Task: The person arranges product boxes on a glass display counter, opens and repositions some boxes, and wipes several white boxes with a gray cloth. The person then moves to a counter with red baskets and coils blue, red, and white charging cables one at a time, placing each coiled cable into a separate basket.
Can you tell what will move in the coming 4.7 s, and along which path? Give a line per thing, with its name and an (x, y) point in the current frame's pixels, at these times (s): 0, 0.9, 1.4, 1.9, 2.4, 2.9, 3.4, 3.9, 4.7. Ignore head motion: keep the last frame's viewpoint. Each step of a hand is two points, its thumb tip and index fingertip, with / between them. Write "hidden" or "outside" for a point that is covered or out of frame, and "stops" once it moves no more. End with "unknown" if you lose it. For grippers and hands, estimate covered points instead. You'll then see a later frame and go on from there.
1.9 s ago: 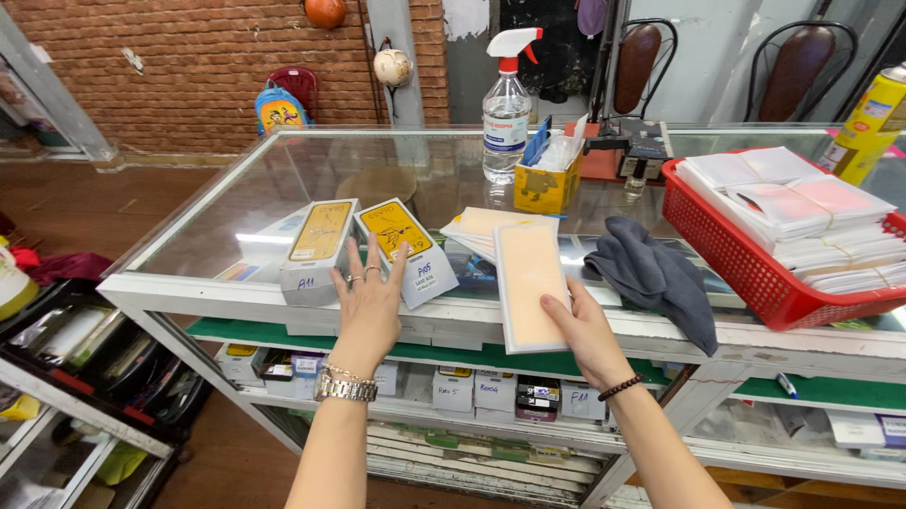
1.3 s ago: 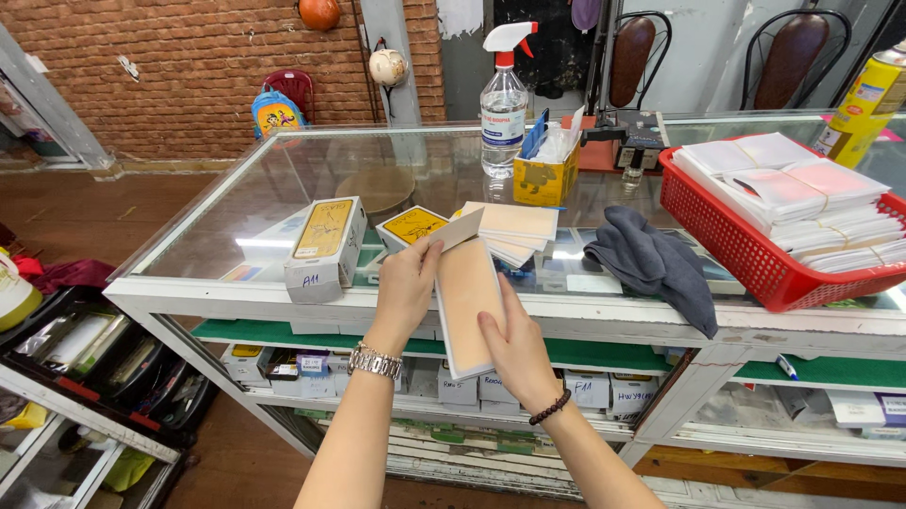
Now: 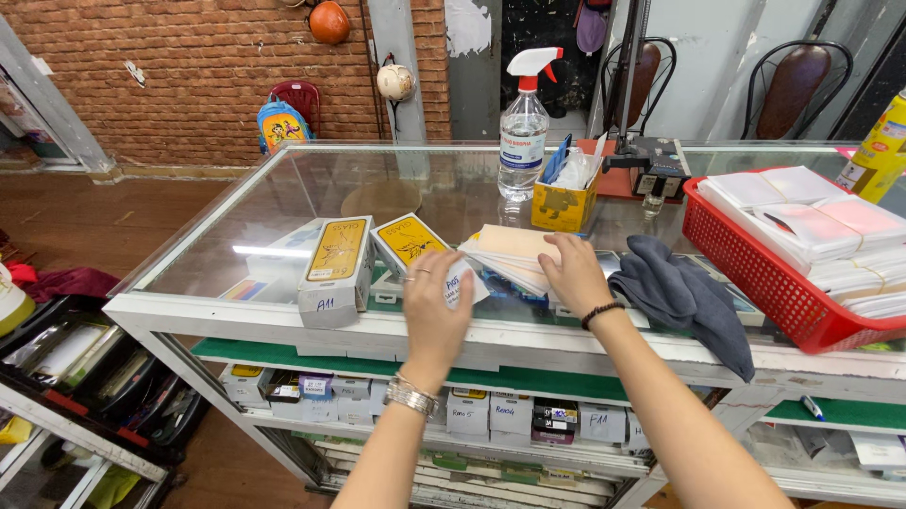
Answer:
white and yellow box labeled A05: (419, 254) (424, 264) (424, 264) (424, 264) (424, 264) (424, 264) (424, 264) (425, 257) (453, 268)
stack of peach screen protectors: (512, 247) (509, 255) (513, 260) (519, 265) (554, 258) (570, 270) (574, 278) (509, 335) (484, 316)
left hand: (465, 279)/(456, 262) (511, 286)/(486, 263) (515, 274)/(503, 269) (525, 268)/(483, 261) (538, 259)/(535, 246) (565, 276)/(547, 269) (498, 304)/(496, 249) (437, 268)/(435, 265) (460, 285)/(457, 278)
right hand: (539, 256)/(545, 237) (500, 268)/(538, 250) (510, 264)/(525, 254) (516, 273)/(528, 269) (560, 275)/(563, 247) (570, 295)/(570, 269) (571, 302)/(573, 283) (516, 347)/(523, 315) (498, 295)/(527, 271)

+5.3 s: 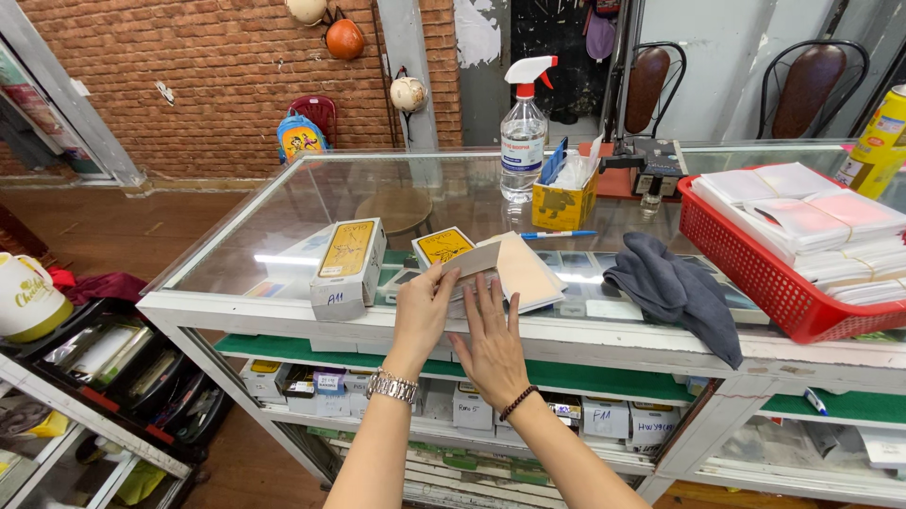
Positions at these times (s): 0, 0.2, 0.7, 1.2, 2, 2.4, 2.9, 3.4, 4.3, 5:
white and yellow box labeled A05: (449, 256) (445, 253) (426, 263) (426, 263) (426, 263) (431, 259) (448, 265) (457, 270) (448, 261) (450, 303)
stack of peach screen protectors: (525, 271) (525, 271) (511, 265) (517, 265) (565, 277) (519, 333) (480, 344) (490, 320) hidden hidden
left hand: (454, 272)/(454, 271) (453, 273)/(452, 269) (529, 285)/(524, 267) (513, 270)/(511, 259) (483, 296)/(487, 237) (444, 271)/(444, 274) (466, 282)/(465, 281) (472, 297)/(472, 282) (460, 281)/(461, 270) (457, 334)/(430, 295)
right hand: (453, 335)/(471, 284) (448, 342)/(466, 291) (513, 274)/(551, 260) (523, 270)/(535, 250) (569, 287)/(572, 271) (527, 337)/(537, 309) (490, 339)/(514, 295) (492, 291)/(525, 254) (454, 344)/(467, 299) (480, 306)/(469, 302)

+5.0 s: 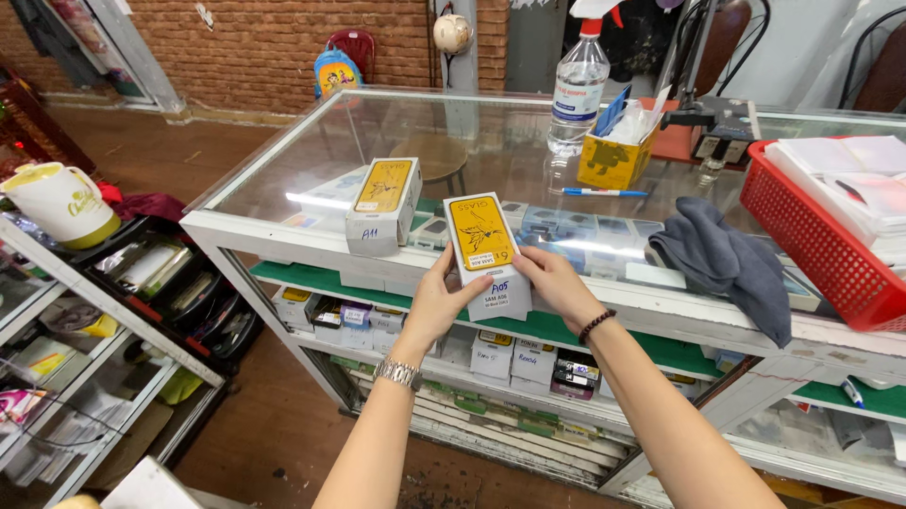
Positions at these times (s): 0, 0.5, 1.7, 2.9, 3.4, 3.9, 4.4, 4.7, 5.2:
white and yellow box labeled A05: (484, 250) (430, 340) (457, 386) hidden hidden hidden hidden hidden hidden
white and yellow box labeled A11: (384, 202) (384, 202) (384, 202) (384, 202) (474, 216) (527, 206) (496, 150) (415, 191) (531, 214)
gray cloth: (722, 262) (722, 262) (722, 262) (722, 262) (722, 262) (722, 262) (722, 262) (722, 262) (699, 248)
stack of peach screen protectors: hidden hidden hidden hidden hidden hidden (590, 240) (570, 220) (586, 202)
left hand: (486, 283)/(461, 242) (426, 408)/(401, 337) (449, 349)/(452, 333) (357, 232)/(350, 220) (472, 230)/(458, 229) (521, 220)/(483, 198) (486, 167)/(452, 151) (418, 201)/(388, 209) (527, 223)/(490, 219)
right hand: (512, 258)/(500, 254) (457, 391)/(470, 340) (471, 406)/(485, 398) (442, 243)/(430, 252) (509, 229)/(522, 226) (609, 248)/(561, 230) (587, 231)/(561, 222) (575, 222)/(578, 224) (693, 246)/(713, 227)

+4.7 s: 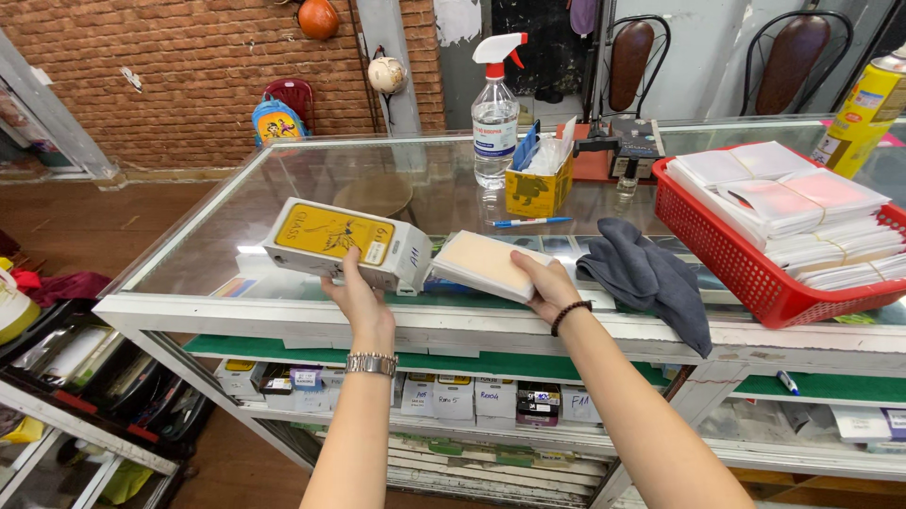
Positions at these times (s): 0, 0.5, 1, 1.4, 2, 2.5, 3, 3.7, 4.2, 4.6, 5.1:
white and yellow box labeled A11: (347, 245) (465, 253) (530, 284) (548, 321) (540, 298) (502, 266) (554, 309) (534, 295) (460, 260) (399, 252) (403, 256)
gray cloth: (644, 276) (629, 263) (657, 287) (601, 256) (588, 264) (565, 354) (582, 256) (575, 332) (524, 332) (634, 276) (648, 286)
stack of peach screen protectors: (488, 264) (469, 268) (469, 268) (469, 268) (469, 268) (469, 268) (469, 268) (469, 268) (469, 268) (469, 268) (457, 234)
left hand: (354, 252)/(327, 263) (465, 261)/(432, 259) (524, 293)/(495, 285) (543, 326)/(518, 294) (529, 345)/(510, 272) (494, 268)/(468, 239) (566, 341)/(533, 281) (531, 310)/(509, 289) (455, 269)/(457, 268) (392, 244)/(364, 250) (390, 250)/(373, 235)
right hand: (514, 251)/(520, 251) (624, 262)/(640, 241) (652, 264)/(676, 260) (594, 260)/(605, 232) (580, 235)/(564, 224) (573, 293)/(568, 271) (581, 278)/(591, 233) (584, 293)/(595, 276) (512, 322)/(538, 273) (626, 261)/(649, 223) (497, 287)/(507, 224)

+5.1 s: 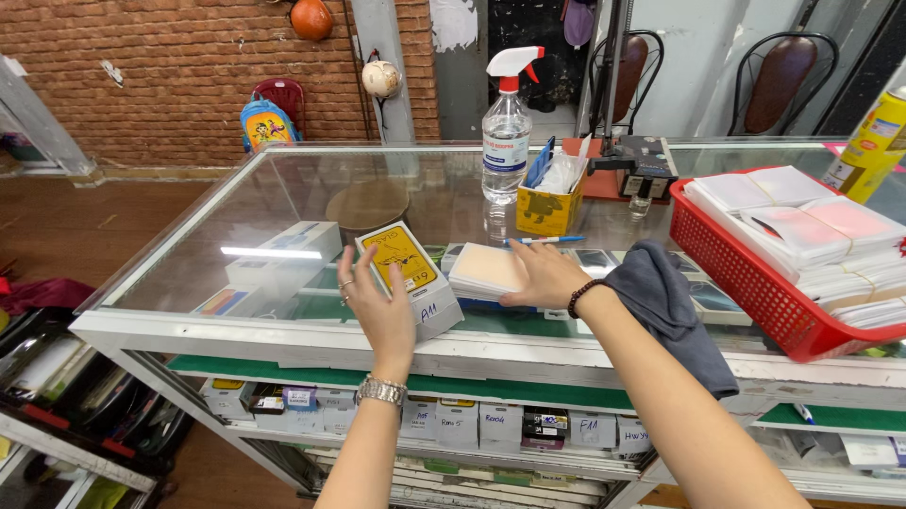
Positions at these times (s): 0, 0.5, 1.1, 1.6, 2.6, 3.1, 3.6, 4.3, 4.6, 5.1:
white and yellow box labeled A11: (408, 273) (405, 275) (405, 275) (405, 275) (409, 270) (432, 263) (426, 270) (398, 284) stops
stack of peach screen protectors: (491, 269) (533, 245) (591, 291) (583, 303) (552, 311) (467, 394) (439, 362) hidden hidden hidden
stack of peach screen protectors: hidden (504, 306) (504, 306) (504, 306) (504, 306) (504, 306) (504, 306) (489, 281) (506, 285) (538, 267)
left hand: (394, 267)/(376, 250) (526, 276)/(517, 264) (564, 297)/(547, 270) (541, 282)/(533, 258) (411, 315)/(430, 276) (442, 280)/(442, 277) (425, 284)/(426, 277) (504, 303)/(483, 279) (487, 270)/(494, 274) (514, 267)/(504, 242)
right hand: (503, 306)/(513, 240) (528, 277)/(571, 223) (586, 290)/(580, 270) (571, 291)/(585, 267) (559, 300)/(553, 291) (478, 359)/(494, 308) (468, 336)/(496, 292) (501, 280)/(528, 266) (500, 287)/(532, 268) (531, 265)/(542, 235)

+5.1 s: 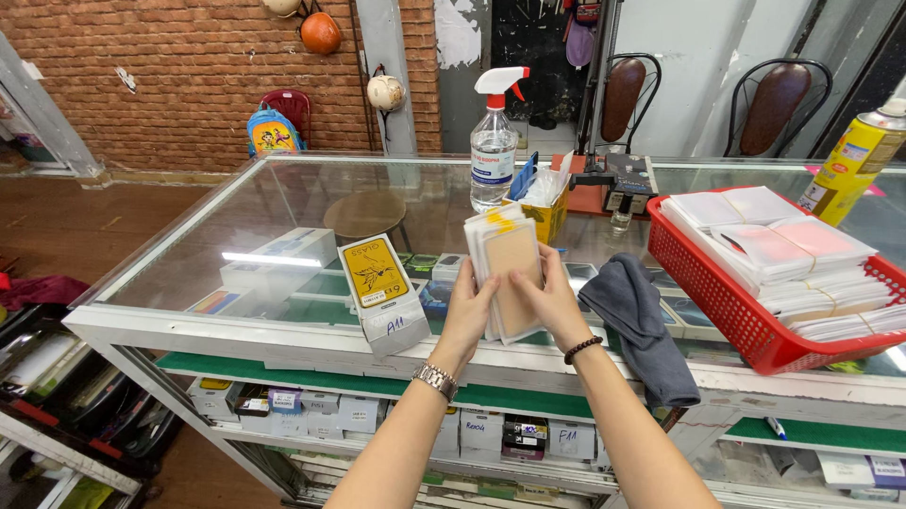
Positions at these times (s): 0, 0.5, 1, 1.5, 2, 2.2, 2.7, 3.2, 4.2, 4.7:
white and yellow box labeled A11: (382, 290) (382, 290) (382, 290) (382, 290) (401, 276) (421, 273) (433, 285) (426, 277) (290, 412) (384, 463)
stack of peach screen protectors: (507, 273) (521, 286) (519, 292) (491, 348) (444, 386) (423, 403) (385, 402) hidden hidden hidden
left hand: (498, 276)/(490, 253) (512, 288)/(484, 252) (515, 288)/(507, 276) (365, 341)/(378, 286) (429, 275)/(431, 269) (443, 276)/(445, 274) (446, 297)/(450, 289) (437, 294)/(443, 287) (280, 458)/(259, 436) (364, 471)/(358, 455)
right hand: (515, 275)/(528, 247) (527, 293)/(529, 261) (524, 312)/(524, 292) (520, 342)/(518, 322) (483, 365)/(504, 327) (462, 364)/(476, 322) (458, 377)/(496, 325) (445, 376)/(441, 337) (330, 442)/(342, 391) (397, 477)/(417, 452)

